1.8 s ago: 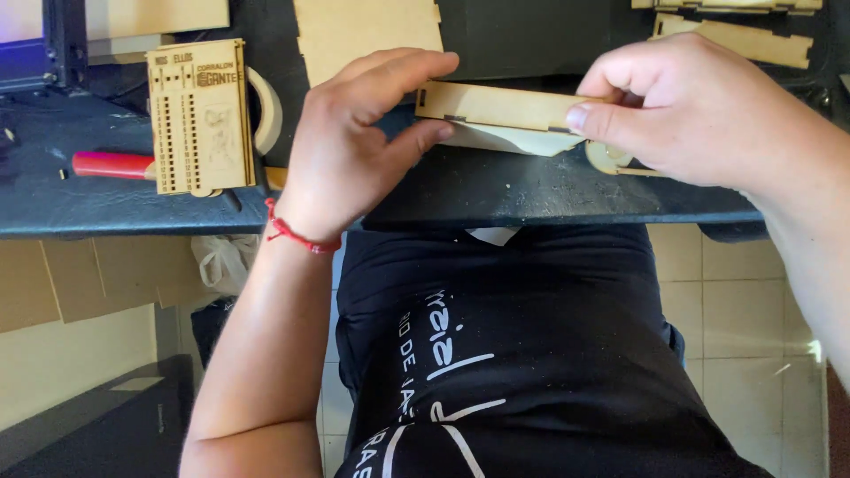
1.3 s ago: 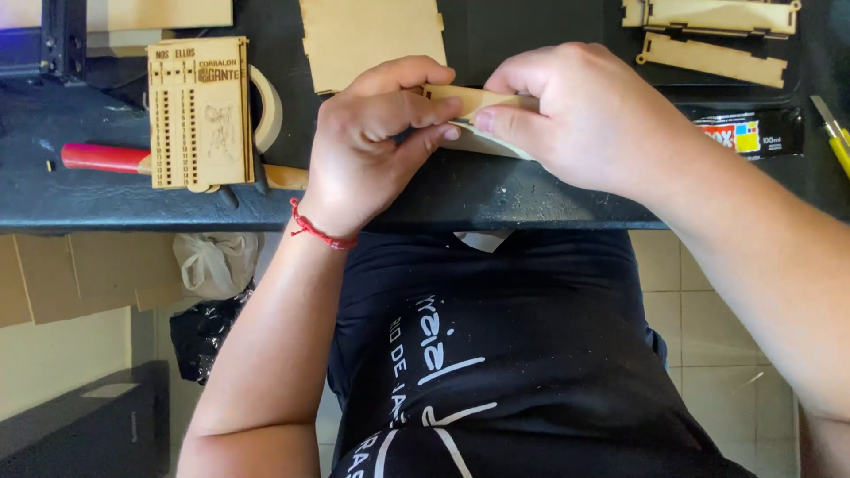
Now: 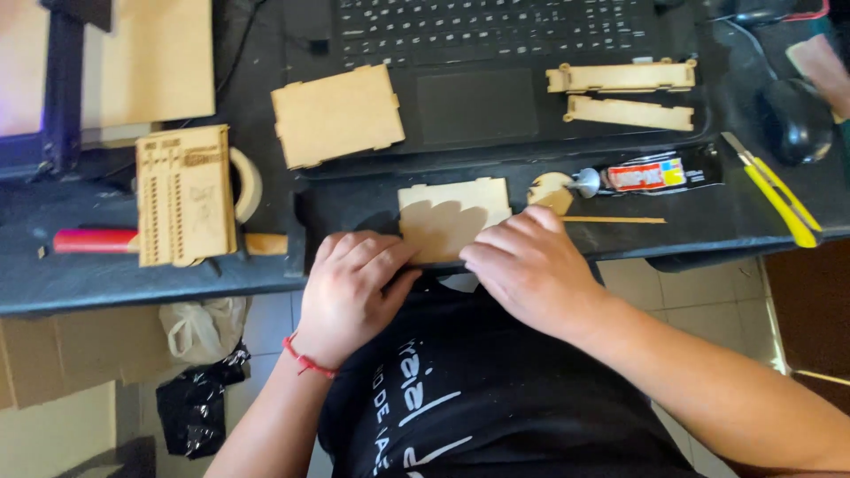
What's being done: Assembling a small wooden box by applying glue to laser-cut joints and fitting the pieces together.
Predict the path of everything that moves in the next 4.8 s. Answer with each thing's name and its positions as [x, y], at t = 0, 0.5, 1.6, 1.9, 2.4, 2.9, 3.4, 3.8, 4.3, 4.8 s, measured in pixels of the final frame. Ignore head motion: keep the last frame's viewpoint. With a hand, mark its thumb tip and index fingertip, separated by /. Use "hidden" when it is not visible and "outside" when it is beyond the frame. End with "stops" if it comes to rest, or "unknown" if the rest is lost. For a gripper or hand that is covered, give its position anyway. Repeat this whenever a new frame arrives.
plain notched wooden side strip: [449, 266] [469, 259] stops
tabbed wooden base panel: [454, 220] [453, 202] stops
notched wooden strip with ring end: [627, 76] [627, 76] [660, 66] [528, 165] [534, 193] [539, 210] [621, 286] [611, 332] [667, 273] [464, 246]
left hand: [417, 270]/[413, 249] [414, 285]/[405, 250] [475, 198]/[490, 190] [521, 170]/[533, 198] [529, 208]/[504, 258] [538, 236]/[511, 286] [608, 325]/[597, 274] [606, 313]/[595, 309] [604, 385]/[590, 365] [472, 268]/[469, 272]
right hand: [467, 258]/[471, 261] [703, 112]/[701, 85] [700, 103]/[693, 82] [542, 284]/[528, 285] [592, 222]/[597, 185] [568, 273]/[562, 279] [652, 270]/[635, 282] [638, 308]/[638, 328] [698, 259]/[672, 274] [611, 229]/[612, 207]

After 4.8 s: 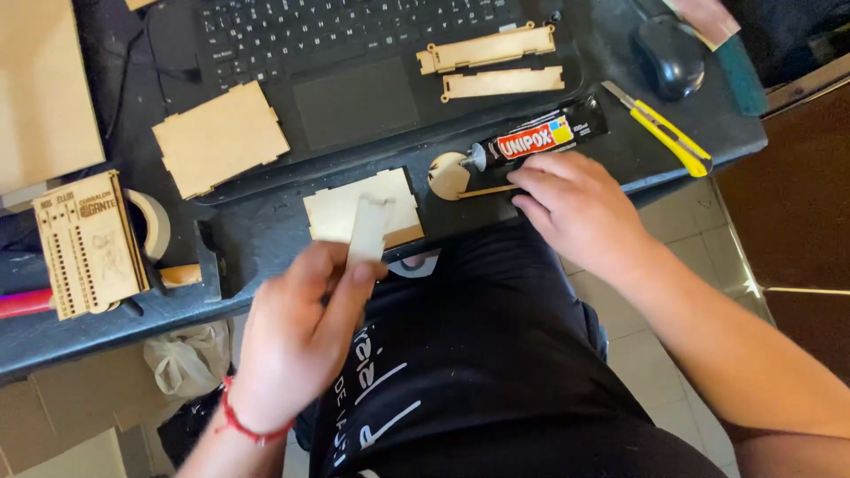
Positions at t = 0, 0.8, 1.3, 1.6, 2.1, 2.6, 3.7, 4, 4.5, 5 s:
notched wooden strip with ring end: [367, 246] [448, 214] [454, 224] [453, 223] [456, 221] [453, 220] [389, 199] [399, 201] [401, 208] [406, 201]
thin wooden glue stick: [502, 189] [498, 188] [502, 185] [503, 188] [490, 185] [517, 172] [499, 163] [489, 151] [493, 159] [506, 163]
left hand: [365, 267]/[371, 270] [438, 212]/[422, 217] [438, 218]/[436, 220] [439, 217]/[436, 221] [441, 216]/[433, 224] [441, 221]/[427, 226] [384, 206]/[389, 227] [390, 213]/[383, 245] [393, 218]/[382, 253] [395, 217]/[389, 246]
right hand: [515, 200]/[510, 179] [518, 186]/[520, 184] [519, 191]/[521, 191] [517, 192]/[522, 195] [509, 190]/[508, 192] [536, 176]/[528, 181] [532, 166]/[520, 171] [517, 157]/[511, 151] [527, 159]/[526, 153] [540, 162]/[529, 182]

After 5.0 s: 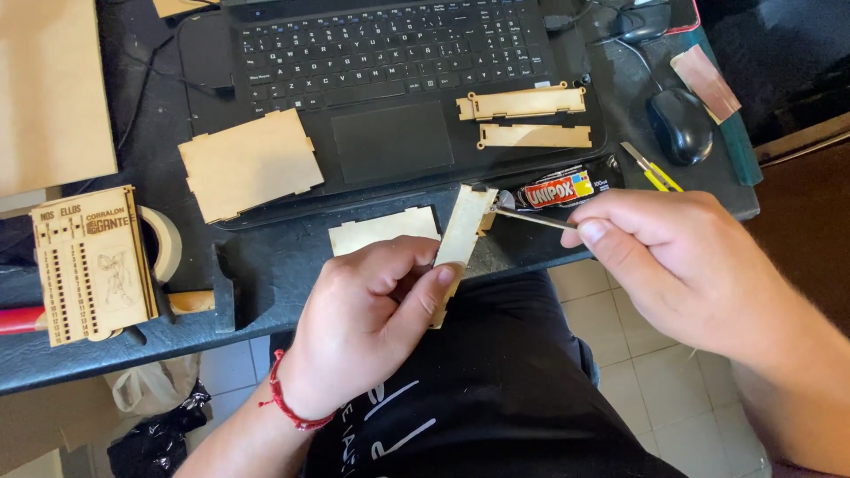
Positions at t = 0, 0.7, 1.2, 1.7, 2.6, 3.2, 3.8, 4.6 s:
notched wooden strip with ring end: [457, 252] [456, 257] [460, 260] [460, 265] [466, 275] [465, 281] [467, 281] [472, 288]
thin wooden glue stick: [551, 222] [558, 223] [564, 218] [566, 229] [582, 214] [574, 243] [576, 243] [588, 232]
left hand: [446, 268]/[435, 295] [449, 267]/[434, 299] [452, 270]/[435, 306] [452, 275]/[430, 311] [458, 284]/[433, 321] [460, 288]/[430, 322] [463, 287]/[428, 324] [469, 291]/[445, 325]
right hand: [588, 227]/[568, 239] [589, 224]/[582, 223] [594, 216]/[599, 214] [594, 215]/[604, 226] [624, 204]/[619, 222] [603, 235]/[612, 253] [601, 230]/[602, 244] [611, 219]/[614, 237]

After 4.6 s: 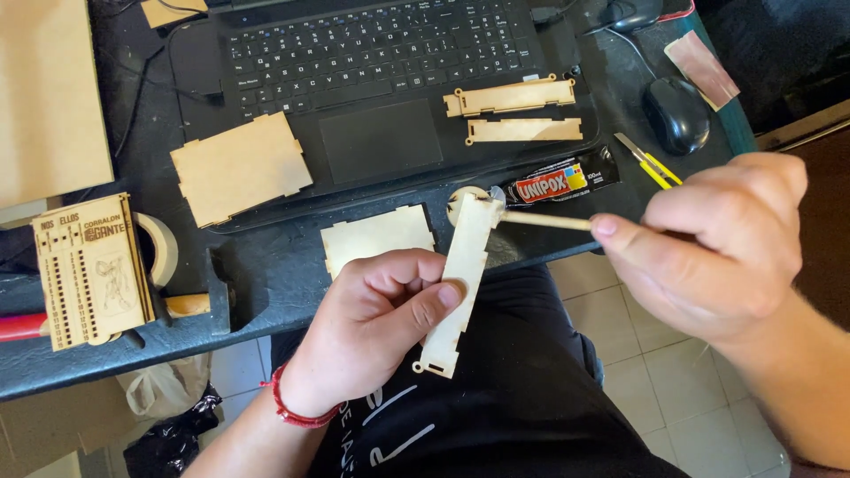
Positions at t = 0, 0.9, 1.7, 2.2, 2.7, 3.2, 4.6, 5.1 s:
notched wooden strip with ring end: [460, 284] [460, 279] [461, 280] [466, 285] [466, 292] [457, 273] [476, 277] [472, 271]
thin wooden glue stick: [575, 224] [580, 221] [572, 237] [595, 214] [614, 190] [534, 253] [546, 261] [530, 285]
left hand: [457, 287]/[433, 322] [458, 286]/[429, 321] [460, 285]/[436, 320] [465, 289]/[438, 325] [465, 293]/[436, 330] [455, 274]/[433, 314] [474, 280]/[439, 320] [468, 279]/[447, 318]
right hand: [597, 210]/[601, 229] [597, 211]/[607, 225] [592, 222]/[598, 238] [622, 203]/[632, 227] [632, 190]/[647, 194] [566, 251]/[556, 251] [571, 260]/[560, 265] [554, 290]/[543, 280]

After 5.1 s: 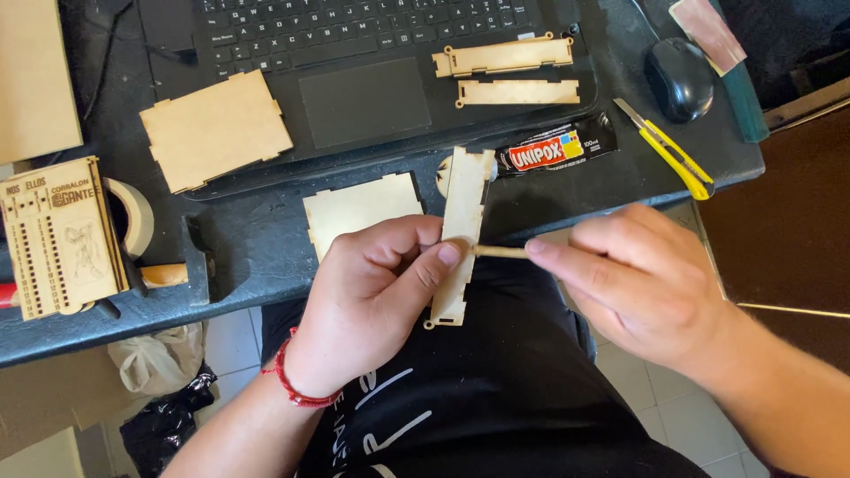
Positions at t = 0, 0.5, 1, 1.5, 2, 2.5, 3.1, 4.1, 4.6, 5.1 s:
notched wooden strip with ring end: [460, 236] [459, 233] [461, 232] [468, 229] [465, 235] [472, 242] [479, 243] [481, 248] [488, 258] [491, 260]
thin wooden glue stick: [521, 252] [524, 233] [525, 237] [525, 238] [529, 247] [536, 273] [548, 282] [546, 285] [560, 237] [567, 238]
left hand: [455, 245]/[433, 286] [449, 243]/[429, 281] [451, 235]/[452, 279] [454, 240]/[471, 248] [453, 256]/[474, 245] [457, 261]/[477, 263] [466, 261]/[486, 268] [470, 261]/[482, 284] [475, 269]/[491, 280] [480, 269]/[491, 284]
right hand: [546, 258]/[534, 246] [559, 234]/[541, 226] [548, 232]/[540, 235] [546, 240]/[540, 244] [563, 246]/[548, 245] [566, 270]/[553, 271] [570, 280]/[571, 286] [573, 282]/[565, 282] [597, 233]/[579, 238] [593, 233]/[584, 237]

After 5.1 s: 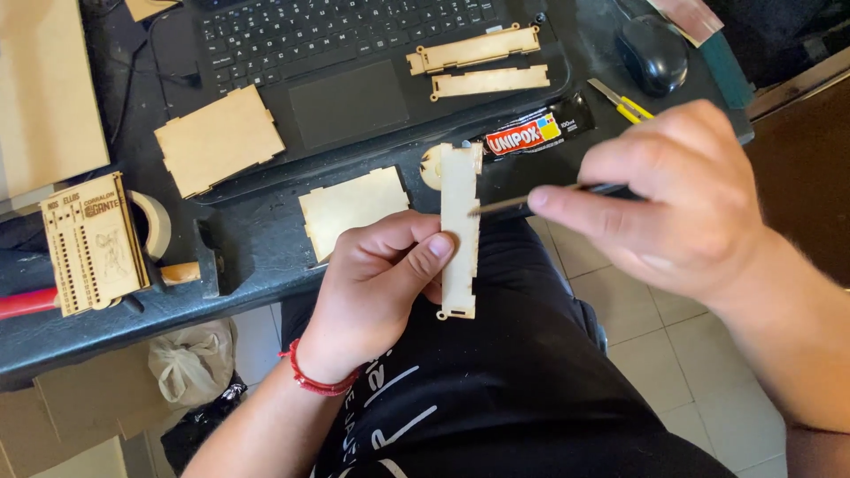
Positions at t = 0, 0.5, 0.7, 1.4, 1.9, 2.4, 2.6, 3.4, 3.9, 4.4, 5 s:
notched wooden strip with ring end: [460, 231] [464, 268] [463, 272] [457, 271] [449, 271] [390, 255] [334, 250] [323, 284] [347, 273] [370, 238] [393, 191]
thin wooden glue stick: [523, 202] [514, 221] [532, 203] [528, 208] [520, 232] [525, 178] [498, 192] [478, 182] [490, 171] [508, 181] [485, 253]
left hand: [448, 240]/[463, 255] [460, 265]/[477, 286] [459, 268]/[474, 292] [452, 264]/[461, 294] [446, 268]/[464, 285] [379, 263]/[400, 266] [330, 261]/[348, 264] [318, 291]/[320, 307] [341, 283]/[350, 290] [363, 248]/[375, 256] [388, 204]/[395, 223]
right hand: [547, 195]/[538, 199] [536, 215]/[529, 219] [555, 193]/[544, 207] [569, 199]/[548, 202] [564, 222]/[535, 213] [544, 198]/[530, 177] [519, 203]/[503, 188] [494, 195]/[483, 179] [506, 176]/[490, 166] [515, 198]/[504, 172] [509, 251]/[489, 236]

